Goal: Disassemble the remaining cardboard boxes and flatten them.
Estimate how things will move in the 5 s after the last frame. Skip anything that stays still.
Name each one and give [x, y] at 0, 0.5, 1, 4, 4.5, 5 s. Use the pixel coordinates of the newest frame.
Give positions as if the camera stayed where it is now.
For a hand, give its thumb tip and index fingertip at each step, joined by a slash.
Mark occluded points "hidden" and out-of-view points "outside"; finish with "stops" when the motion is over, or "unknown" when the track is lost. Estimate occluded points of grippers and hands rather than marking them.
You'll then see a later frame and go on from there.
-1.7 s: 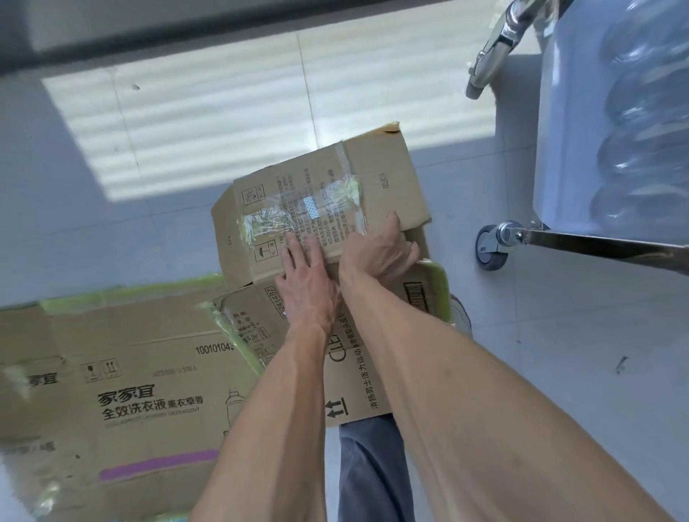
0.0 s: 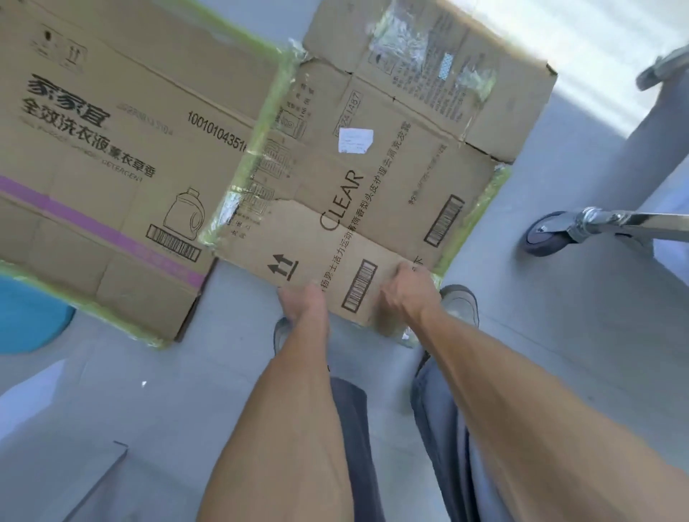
small CLEAR cardboard box: hidden hidden [295, 206] [75, 179] [38, 154] [30, 132]

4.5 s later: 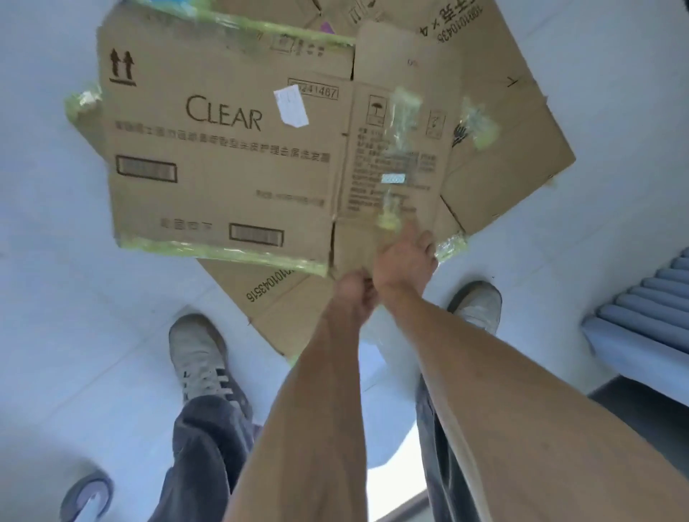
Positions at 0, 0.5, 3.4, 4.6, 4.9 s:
small CLEAR cardboard box: [280, 145] [311, 141] [414, 130] outside outside
large cardboard box with purple stripe: [458, 140] [458, 140] [334, 154] [673, 129] [651, 117]
left hand: [362, 276]/[369, 274] [227, 255]/[203, 248] [152, 103]/[117, 174] outside outside
right hand: [391, 250]/[408, 231] [379, 220]/[418, 212] [686, 91]/[662, 156] outside outside

